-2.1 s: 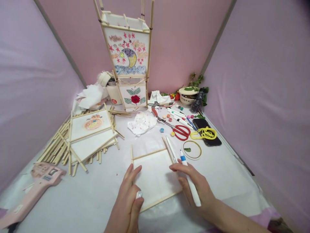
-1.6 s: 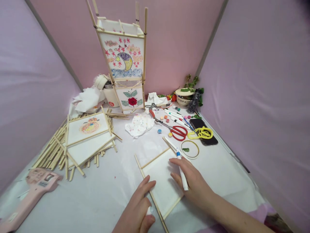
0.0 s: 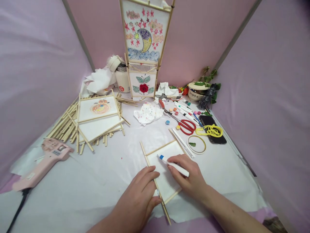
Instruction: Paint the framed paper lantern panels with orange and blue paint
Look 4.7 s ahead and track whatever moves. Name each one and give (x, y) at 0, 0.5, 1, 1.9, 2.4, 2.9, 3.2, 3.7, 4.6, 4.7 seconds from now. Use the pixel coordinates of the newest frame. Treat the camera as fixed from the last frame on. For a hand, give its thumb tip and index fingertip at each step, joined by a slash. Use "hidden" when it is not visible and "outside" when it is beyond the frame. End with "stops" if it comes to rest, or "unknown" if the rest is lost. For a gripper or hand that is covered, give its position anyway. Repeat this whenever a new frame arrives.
white marker with blue tip: (173, 166) (174, 163) (175, 162) (178, 158) (181, 156) (184, 154) (185, 153) (189, 151) (187, 153) (186, 153)
right hand: (172, 167)/(168, 162) (172, 164)/(169, 160) (173, 163)/(170, 160) (175, 159)/(173, 157) (178, 155)/(176, 155) (182, 154)/(179, 153) (183, 152)/(181, 152) (186, 149)/(184, 149) (185, 152)/(182, 152) (184, 153)/(182, 153)

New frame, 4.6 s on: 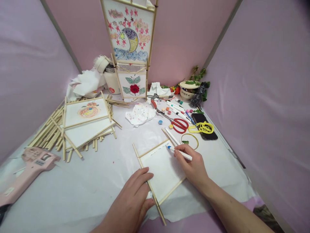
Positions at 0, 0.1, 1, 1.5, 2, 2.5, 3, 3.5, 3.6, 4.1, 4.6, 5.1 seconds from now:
white marker with blue tip: (179, 152) (179, 152) (178, 152) (179, 151) (179, 152) (182, 149) (180, 149) (179, 152) (178, 152) (175, 154) (172, 157) (174, 157)
right hand: (177, 151)/(175, 152) (176, 152)/(174, 152) (176, 151)/(174, 151) (177, 151)/(175, 151) (177, 151)/(175, 151) (180, 148)/(178, 149) (178, 148)/(177, 149) (176, 151)/(174, 151) (175, 152)/(174, 151) (173, 154)/(171, 153) stops

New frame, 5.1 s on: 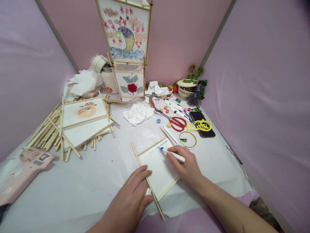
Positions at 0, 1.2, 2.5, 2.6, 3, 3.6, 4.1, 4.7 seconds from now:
white marker with blue tip: (172, 154) (170, 156) (163, 163) (164, 162) (163, 157) (161, 160) (160, 161) (157, 166)
right hand: (170, 153)/(168, 153) (168, 156)/(166, 155) (161, 165)/(159, 162) (162, 164)/(159, 160) (160, 155)/(159, 157) (158, 159)/(158, 162) (157, 160)/(156, 163) (154, 166)/(152, 167)

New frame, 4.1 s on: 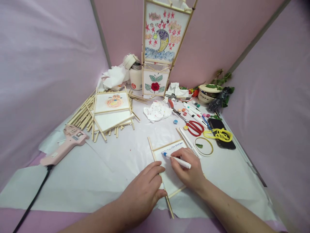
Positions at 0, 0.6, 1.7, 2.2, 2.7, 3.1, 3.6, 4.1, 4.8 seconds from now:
white marker with blue tip: (176, 159) (173, 163) (173, 160) (176, 159) (178, 157) (181, 155) (182, 153) (186, 151) (191, 147)
right hand: (173, 158)/(172, 160) (170, 162)/(169, 163) (171, 159)/(170, 161) (172, 157)/(172, 159) (175, 155)/(175, 157) (178, 153)/(177, 155) (180, 151)/(179, 153) (184, 148)/(183, 151) (187, 145)/(187, 148)

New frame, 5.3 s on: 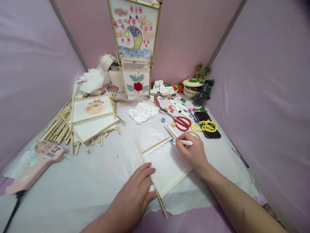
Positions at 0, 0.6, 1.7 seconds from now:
white marker with blue tip: (182, 142) (183, 141) (169, 169)
small white marker cap: (152, 188) (152, 188) (142, 170)
left hand: (151, 189)/(152, 193) (151, 189)/(152, 193) (144, 171)/(147, 172)
right hand: (179, 140)/(179, 144) (181, 140)/(181, 144) (168, 169)/(165, 168)

